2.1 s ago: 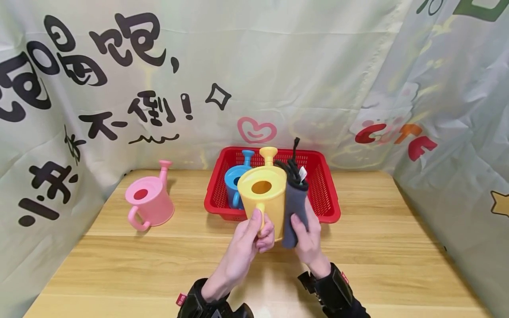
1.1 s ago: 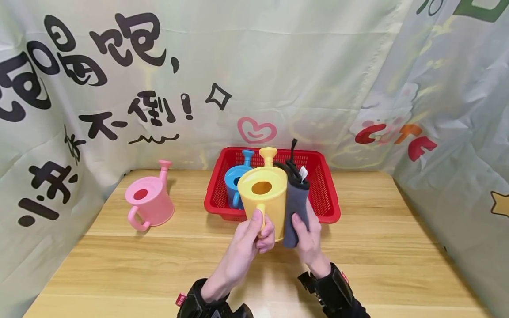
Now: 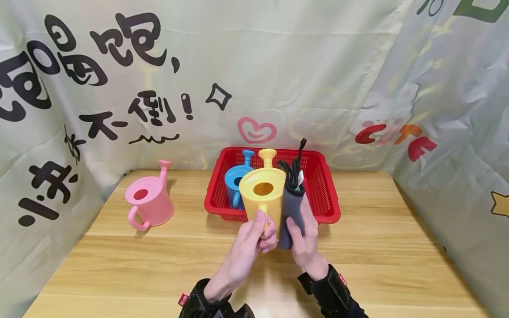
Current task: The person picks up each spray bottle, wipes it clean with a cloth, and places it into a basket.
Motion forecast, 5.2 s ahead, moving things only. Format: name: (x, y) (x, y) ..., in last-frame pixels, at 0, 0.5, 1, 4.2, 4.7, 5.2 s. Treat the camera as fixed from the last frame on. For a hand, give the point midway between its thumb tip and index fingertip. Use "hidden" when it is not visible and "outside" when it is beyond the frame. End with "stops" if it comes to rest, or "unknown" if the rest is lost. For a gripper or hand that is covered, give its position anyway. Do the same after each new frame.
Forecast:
yellow watering can: (264, 200) (268, 199) (267, 193) (263, 221) (265, 223) (258, 219)
dark gray folded cloth: (292, 204) (301, 199) (304, 197) hidden (305, 234) (297, 225)
left hand: (269, 226) (271, 231) (266, 234) (237, 193) stops
right hand: (294, 204) (301, 204) (306, 203) unknown

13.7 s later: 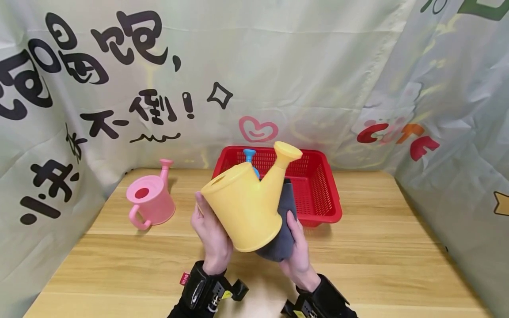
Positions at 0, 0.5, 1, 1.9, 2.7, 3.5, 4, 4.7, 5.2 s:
yellow watering can: (244, 208) (249, 207) (277, 204) (270, 189) (260, 179) (271, 199) (266, 194) (268, 196) (260, 184)
dark gray folded cloth: (285, 221) (286, 219) (277, 243) (301, 203) (289, 195) (299, 198) (292, 195) (296, 198) (291, 192)
left hand: (210, 191) (218, 221) (253, 235) (271, 222) (265, 211) (272, 219) (266, 215) (267, 217) (259, 212)
right hand: (285, 209) (286, 203) (300, 200) (303, 201) (273, 211) (308, 192) (292, 205) (301, 196) (284, 213)

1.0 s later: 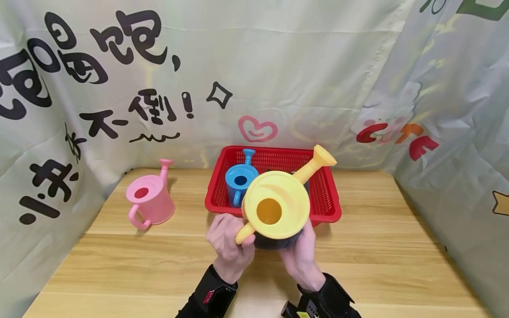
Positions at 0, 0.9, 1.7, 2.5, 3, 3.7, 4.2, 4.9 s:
yellow watering can: (276, 204) (270, 189) (259, 179) (270, 198) (265, 194) (267, 196) (259, 184) (265, 194)
dark gray folded cloth: (277, 243) (300, 203) (288, 195) (298, 197) (291, 194) (295, 197) (290, 192) (295, 199)
left hand: (253, 234) (271, 221) (264, 211) (271, 219) (265, 214) (266, 217) (258, 212) (261, 213)
right hand: (299, 200) (302, 201) (272, 210) (307, 192) (292, 205) (301, 195) (283, 213) (300, 199)

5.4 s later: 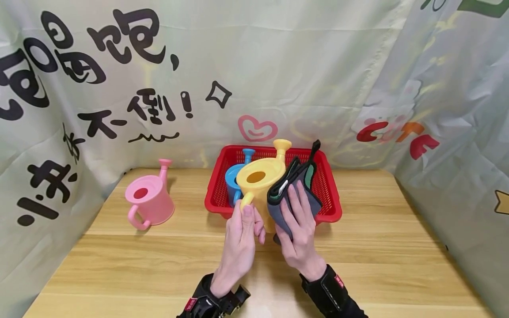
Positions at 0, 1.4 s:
yellow watering can: (261, 188) (270, 198)
right hand: (285, 212) (304, 196)

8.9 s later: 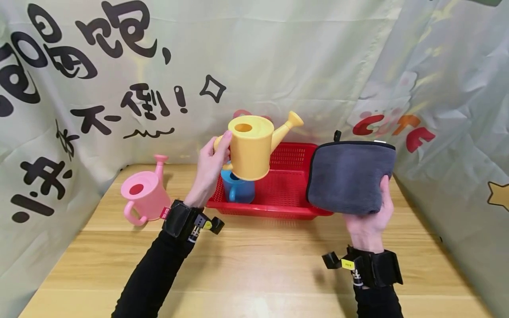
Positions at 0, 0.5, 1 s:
yellow watering can: (251, 148) (254, 145) (261, 139)
dark gray folded cloth: (349, 178) (353, 177) (359, 176)
left hand: (233, 142) (241, 137) (250, 135)

